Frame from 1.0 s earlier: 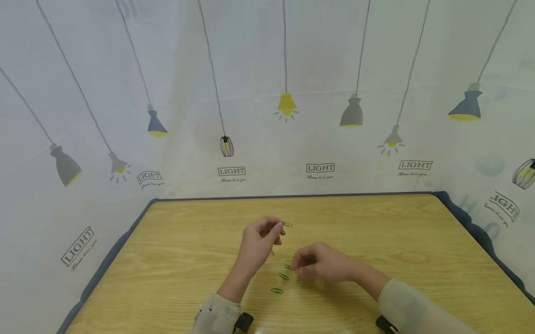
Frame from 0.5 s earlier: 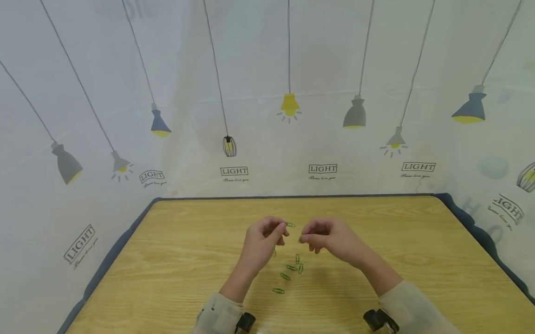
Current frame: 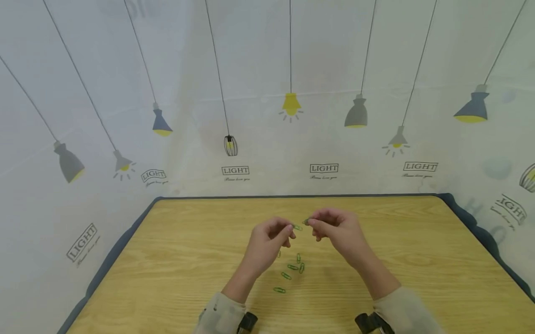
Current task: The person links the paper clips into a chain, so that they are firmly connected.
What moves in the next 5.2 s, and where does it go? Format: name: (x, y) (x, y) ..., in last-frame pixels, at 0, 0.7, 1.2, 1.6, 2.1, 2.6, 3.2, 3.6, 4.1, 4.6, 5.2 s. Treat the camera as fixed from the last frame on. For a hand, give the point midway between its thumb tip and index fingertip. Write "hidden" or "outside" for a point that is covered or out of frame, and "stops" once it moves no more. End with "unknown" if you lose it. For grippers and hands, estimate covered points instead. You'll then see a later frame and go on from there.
green paper clip chain: (286, 239) (284, 241) (287, 242) (285, 242) (291, 251) (283, 254) (284, 230) (283, 228) (276, 222) stops
green paper clip: (306, 223) (300, 225) (302, 226) (304, 228) (307, 225) (302, 225) (302, 226) (299, 227) (292, 221) stops
left hand: (294, 224) (294, 225) (296, 225) (296, 226) (300, 231) (299, 224) (297, 224) (294, 223) (288, 218) stops
right hand: (308, 219) (301, 220) (303, 222) (306, 224) (309, 221) (303, 223) (304, 225) (303, 227) (301, 241) (301, 260) (304, 262)

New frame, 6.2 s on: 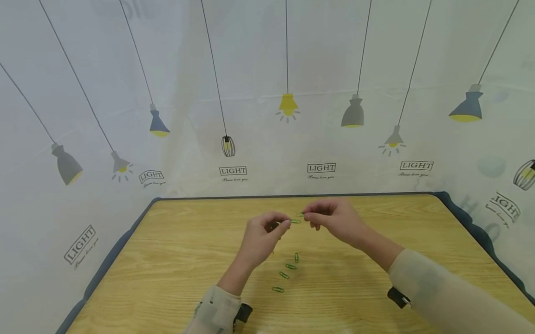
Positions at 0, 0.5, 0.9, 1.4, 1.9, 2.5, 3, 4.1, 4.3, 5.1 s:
green paper clip chain: (278, 232) (279, 233) (278, 233) (277, 251) (278, 248) (279, 241) (278, 247) (281, 242) (279, 244) (269, 248)
green paper clip: (303, 214) (297, 219) (297, 219) (298, 218) (296, 220) stops
right hand: (303, 213) (297, 216) (299, 217) (301, 214) (298, 216) (296, 219) (295, 220) (297, 229) (296, 244) (302, 250)

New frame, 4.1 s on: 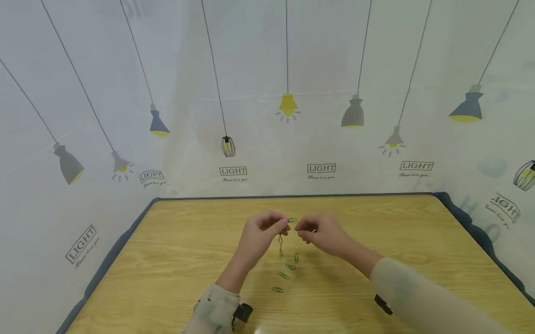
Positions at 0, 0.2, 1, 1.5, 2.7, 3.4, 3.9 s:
green paper clip chain: (281, 242) (278, 244) (269, 248) (273, 248) (282, 253) (284, 253) (291, 254)
green paper clip: (296, 257) (296, 257) (299, 255) (304, 227) (301, 223) (308, 222) (308, 221)
left hand: (288, 218) (286, 216) (289, 217) (292, 217) (295, 224) stops
right hand: (297, 230) (296, 244) (302, 250) (305, 223) (303, 220) (309, 220) (309, 218)

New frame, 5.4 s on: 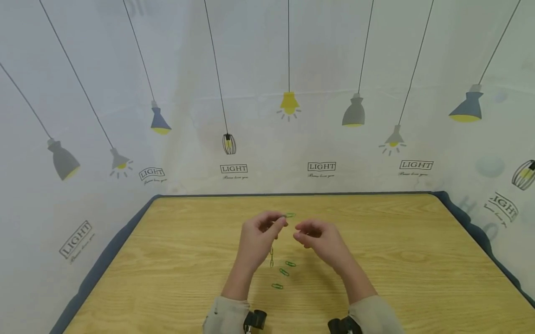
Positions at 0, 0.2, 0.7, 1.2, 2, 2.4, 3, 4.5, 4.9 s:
green paper clip: (290, 215) (286, 214) (278, 212) (281, 214) (281, 213) (286, 215) (290, 218) (295, 220) (297, 219)
green paper clip: (290, 263) (290, 263) (290, 263) (290, 264) (297, 259) (304, 249) (298, 218) (302, 217) (303, 214)
right hand: (294, 229) (290, 236) (289, 247) (289, 260) (298, 255) (299, 245) (302, 214) (305, 214) (306, 212)

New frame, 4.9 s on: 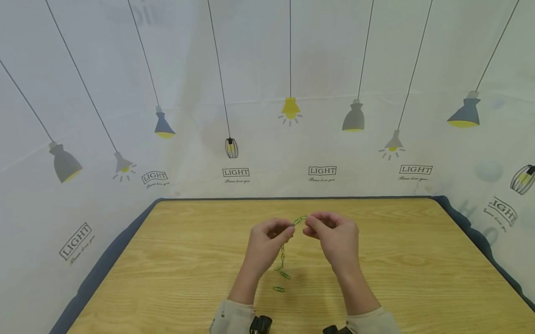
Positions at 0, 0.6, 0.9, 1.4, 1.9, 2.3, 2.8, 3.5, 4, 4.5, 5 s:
green paper clip: (304, 217) (300, 217) (299, 219) (300, 219) (301, 221) (301, 221) (292, 216) (288, 218) stops
left hand: (294, 224) (297, 216) (297, 218) (297, 219) (299, 220) (298, 218) (289, 213) (285, 215) stops
right hand: (307, 215) (303, 215) (302, 216) (303, 217) (304, 220) (301, 224) (290, 250) (286, 270) (286, 271) (288, 278) (291, 281)

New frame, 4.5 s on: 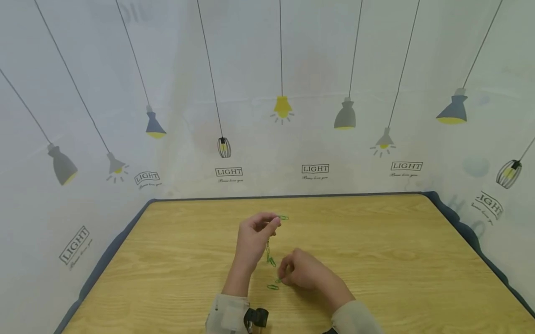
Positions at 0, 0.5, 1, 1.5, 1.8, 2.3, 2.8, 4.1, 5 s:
green paper clip chain: (268, 250) (268, 251) (269, 251) (270, 252) (274, 251) (277, 250) (278, 250) (275, 250) (284, 250)
green paper clip: (283, 218) (283, 218) (284, 219) (287, 220) (289, 219) (293, 221) (293, 222) (292, 224) hidden
green paper clip: (278, 280) (280, 282) (295, 245) (306, 221) (300, 219) stops
left hand: (280, 216) (280, 217) (281, 217) (283, 218) (286, 216) (289, 219) (291, 220) (288, 220) (294, 224)
right hand: (281, 276) (285, 278) (292, 237) (301, 216) stops

